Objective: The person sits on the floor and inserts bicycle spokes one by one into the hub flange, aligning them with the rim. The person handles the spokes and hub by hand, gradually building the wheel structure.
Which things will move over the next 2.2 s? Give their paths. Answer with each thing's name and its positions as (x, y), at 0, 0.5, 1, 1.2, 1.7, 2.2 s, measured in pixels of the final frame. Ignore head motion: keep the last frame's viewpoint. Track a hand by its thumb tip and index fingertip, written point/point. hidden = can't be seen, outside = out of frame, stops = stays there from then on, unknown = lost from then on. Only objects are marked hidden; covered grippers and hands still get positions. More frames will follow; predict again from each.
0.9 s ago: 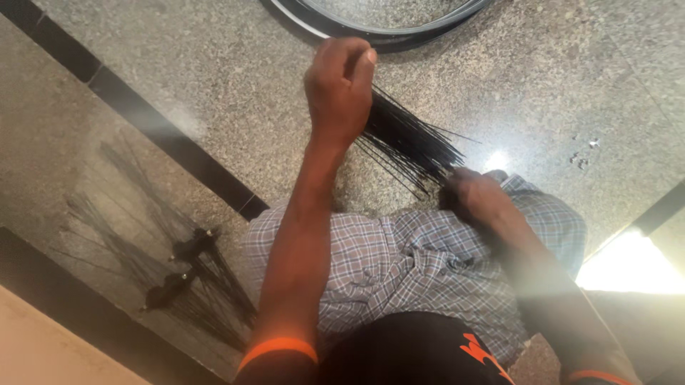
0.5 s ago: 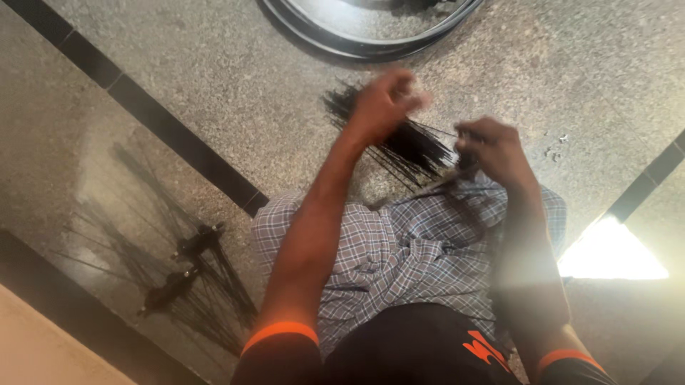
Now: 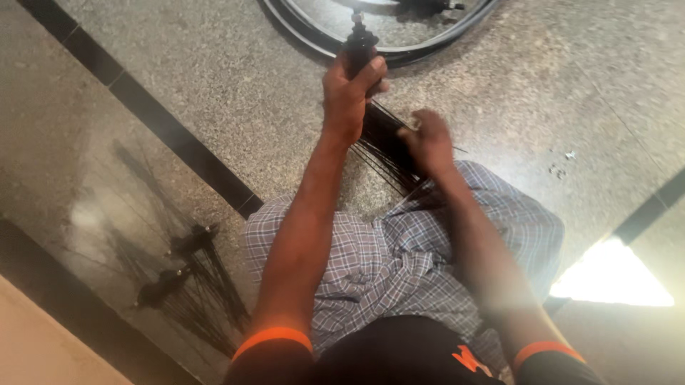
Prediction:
black bicycle hub: (359, 53) (352, 54) (376, 58) (381, 62) (395, 76) (409, 71)
small bunch of black spokes: hidden (390, 121) (529, 97) (463, 89) (468, 76) (567, 86)
left hand: (378, 61)/(373, 46) (369, 52)/(357, 40) (393, 62)/(364, 27) (395, 59)/(379, 33) (403, 62)/(398, 48) (432, 60)/(419, 47)
right hand: (400, 128)/(413, 108) (397, 133)/(399, 128) (511, 99)/(504, 93) (453, 92)/(449, 91) (457, 99)/(450, 100) (528, 77)/(516, 76)

